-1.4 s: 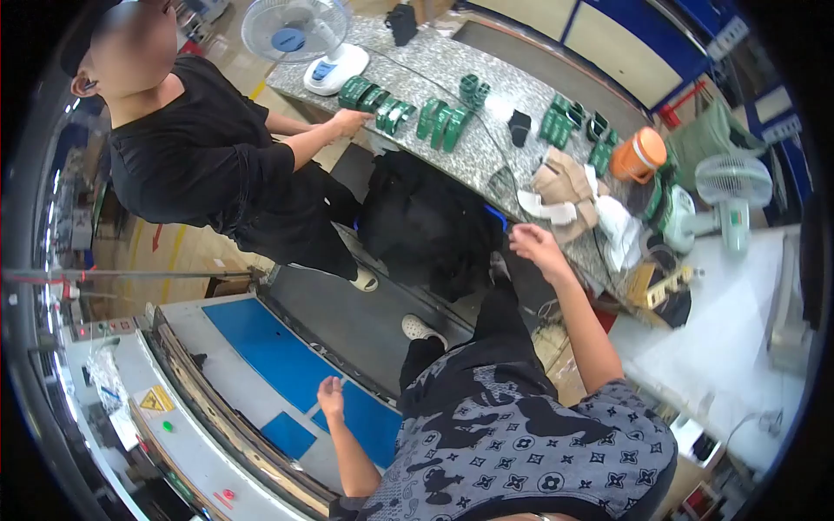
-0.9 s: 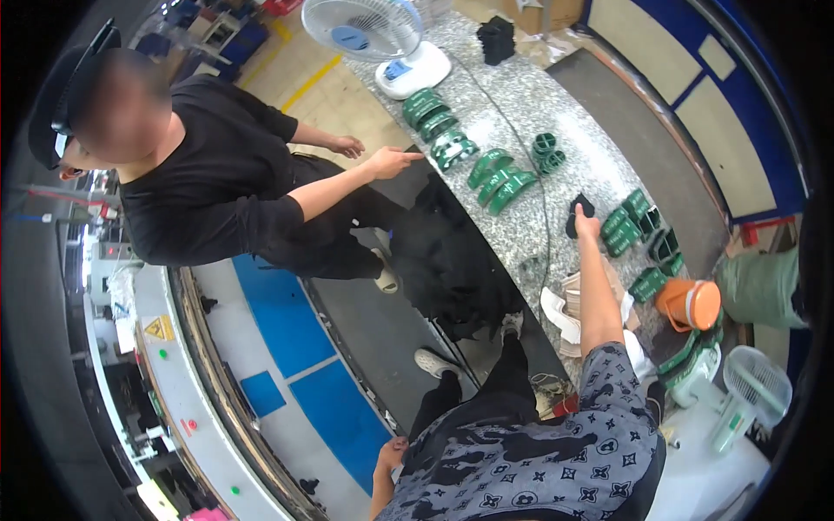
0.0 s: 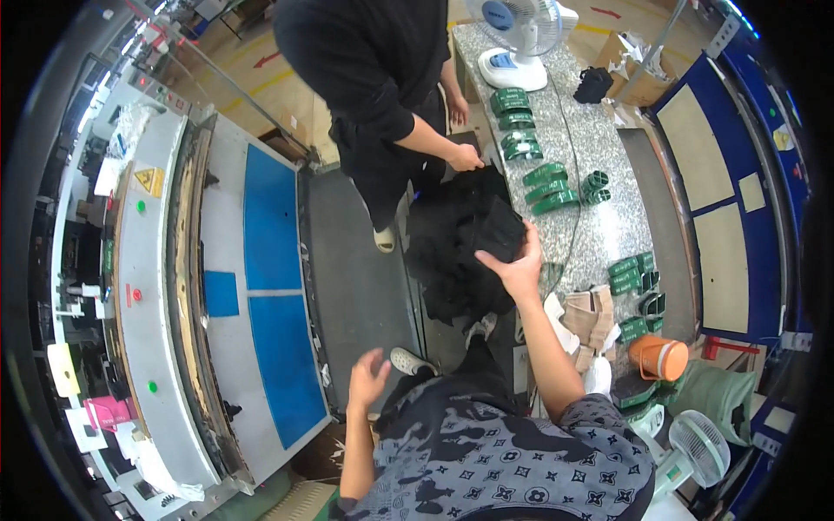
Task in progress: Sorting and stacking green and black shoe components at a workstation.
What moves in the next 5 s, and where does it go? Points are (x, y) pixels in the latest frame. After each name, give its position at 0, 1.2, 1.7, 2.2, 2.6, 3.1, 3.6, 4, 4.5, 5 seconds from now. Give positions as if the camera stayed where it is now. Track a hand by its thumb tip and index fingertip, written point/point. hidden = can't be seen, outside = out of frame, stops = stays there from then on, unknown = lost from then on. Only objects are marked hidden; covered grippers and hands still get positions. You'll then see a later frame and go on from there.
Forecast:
stack of black shoe pieces: (500, 233) (194, 434) (142, 392) (128, 348) (113, 372) (102, 379) (126, 342) (133, 359) (140, 393) (111, 384)
left hand: (389, 364)/(381, 352) (270, 419)/(222, 375) (232, 375)/(181, 347) (184, 350)/(174, 328) (151, 377)/(146, 363) (145, 380)/(138, 374) (144, 357)/(148, 361) (153, 354)/(157, 355) (161, 386)/(158, 380) (152, 388)/(147, 383)
right hand: (479, 254)/(514, 218) (264, 411)/(235, 380) (225, 380)/(198, 358) (209, 352)/(186, 316) (169, 379)/(146, 347) (142, 368)/(136, 335) (146, 362)/(152, 338) (155, 366)/(162, 327) (167, 393)/(173, 373) (160, 390)/(157, 361)

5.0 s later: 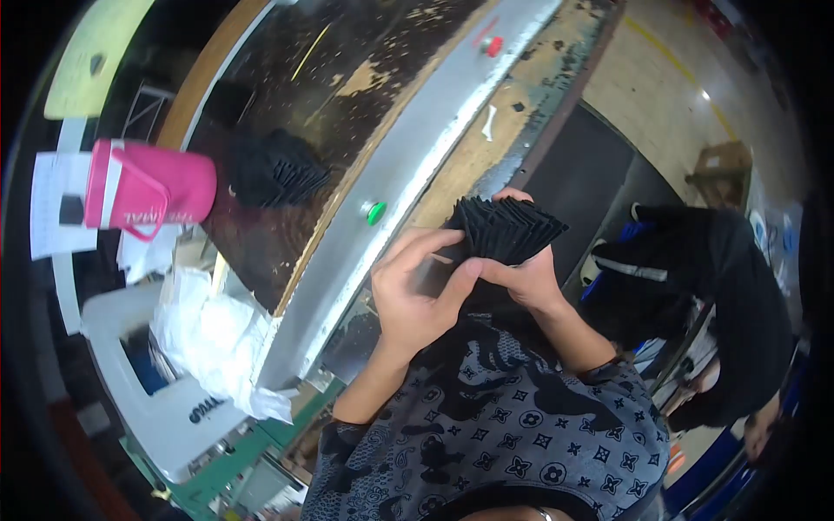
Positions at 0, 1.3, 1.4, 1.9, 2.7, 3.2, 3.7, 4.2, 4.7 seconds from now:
stack of black shoe pieces: (495, 234) (480, 223) (476, 224) (476, 230) (472, 235) (471, 237) (467, 241) (473, 236) (468, 241)
left hand: (471, 257)/(456, 234) (437, 253)/(433, 231) (443, 243)/(432, 222) (434, 248)/(424, 229) (428, 268)/(429, 246) (433, 287)/(433, 233) (442, 283)/(424, 258) (439, 272)/(447, 241) (457, 286)/(433, 267)
right hand: (467, 263)/(494, 200) (461, 268)/(470, 190) (462, 265)/(474, 187) (463, 276)/(468, 200) (463, 282)/(455, 207) (461, 289)/(453, 208) (465, 282)/(453, 209) (460, 287)/(451, 212) (459, 289)/(448, 215)

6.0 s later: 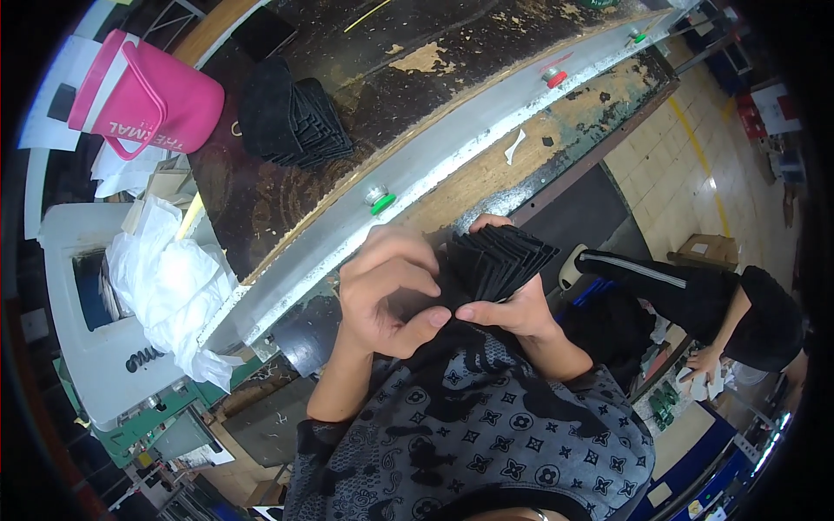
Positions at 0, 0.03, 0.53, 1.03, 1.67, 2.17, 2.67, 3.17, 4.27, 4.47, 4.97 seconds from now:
stack of black shoe pieces: (485, 266) (484, 266) (485, 264) (483, 268) (483, 273) (485, 270) (487, 266) (493, 267) (493, 260) (469, 246) (472, 259)
left hand: (449, 308)/(432, 275) (450, 311)/(435, 275) (456, 305)/(446, 259) (465, 336)/(454, 274) (457, 334)/(437, 302) (468, 349)/(465, 268) (468, 332)/(454, 272) (473, 352)/(469, 263) (462, 272)/(473, 250) (435, 257)/(437, 243) (454, 268)/(438, 258)
right hand: (458, 313)/(466, 235) (456, 315)/(467, 235) (463, 310)/(473, 227) (457, 320)/(466, 235) (453, 326)/(462, 238) (453, 324)/(460, 242) (460, 319)/(467, 237) (458, 322)/(464, 241) (449, 310)/(473, 222) (436, 299)/(453, 215) (441, 304)/(462, 224)

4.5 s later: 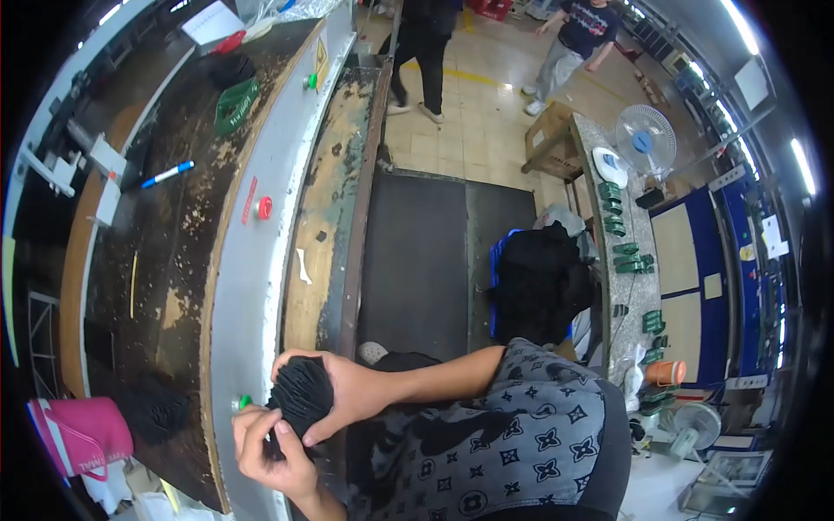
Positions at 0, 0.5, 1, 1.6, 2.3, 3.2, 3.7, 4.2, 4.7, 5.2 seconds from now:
stack of black shoe pieces: (300, 395) (309, 401) (325, 381) (325, 378) (322, 386) (325, 388) stops
left hand: (284, 421)/(278, 412) (299, 419)/(287, 420) (313, 405)/(300, 398) (314, 399)/(296, 395) (308, 413)/(295, 400) (313, 418)/(305, 403) (328, 417)/(306, 412) (319, 417)/(310, 424) (329, 420)/(303, 408) (324, 421)/(304, 421)
right hand: (312, 443)/(275, 384) (318, 443)/(286, 384) (334, 423)/(306, 368) (335, 420)/(303, 359) (332, 431)/(300, 369) (334, 434)/(300, 371) (337, 432)/(303, 374) (335, 437)/(300, 380) stops

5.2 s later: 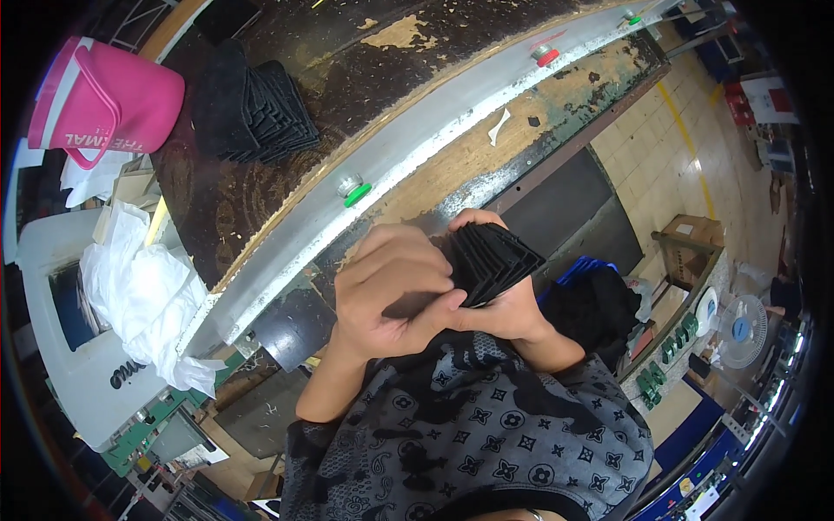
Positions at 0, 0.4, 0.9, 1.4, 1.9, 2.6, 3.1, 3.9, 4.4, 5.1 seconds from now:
stack of black shoe pieces: (482, 264) (476, 263) (469, 265) (467, 262) (455, 255) (462, 268) (462, 268) (459, 266) (462, 268) (466, 273)
left hand: (461, 292)/(445, 276) (467, 301)/(452, 269) (464, 296)/(434, 276) (431, 278)/(450, 250) (436, 260)/(423, 249) (445, 283)/(416, 285) (434, 277)/(428, 267) (436, 278)/(416, 271) (440, 283)/(438, 257) (450, 295)/(427, 288)
right hand: (437, 314)/(449, 226) (438, 312)/(447, 226) (433, 312)/(450, 225) (421, 307)/(439, 222) (425, 296)/(445, 209) (425, 315)/(446, 218) (425, 317)/(445, 219) (423, 312)/(441, 218) (425, 314)/(444, 219) (426, 320)/(443, 224)

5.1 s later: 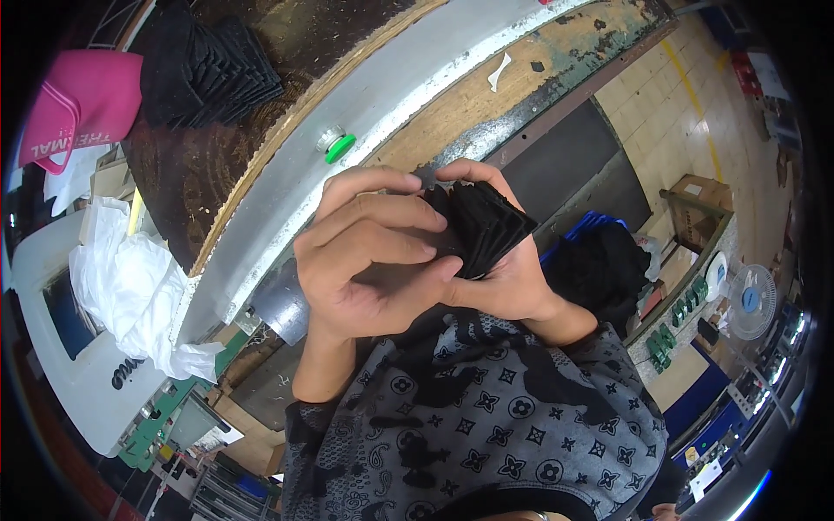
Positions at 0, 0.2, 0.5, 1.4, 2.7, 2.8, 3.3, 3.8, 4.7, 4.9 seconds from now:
stack of black shoe pieces: (469, 231) (472, 231) (472, 233) (462, 240) (472, 240) (470, 241) (467, 245) (460, 242) stops
left hand: (451, 258)/(422, 251) (449, 260)/(426, 233) (444, 262)/(456, 219) (437, 255)/(418, 252) (441, 261)/(433, 236) (440, 258)/(432, 236) (435, 259)/(438, 237) (460, 272)/(424, 240) (438, 270)/(450, 242) (461, 281)/(442, 242)

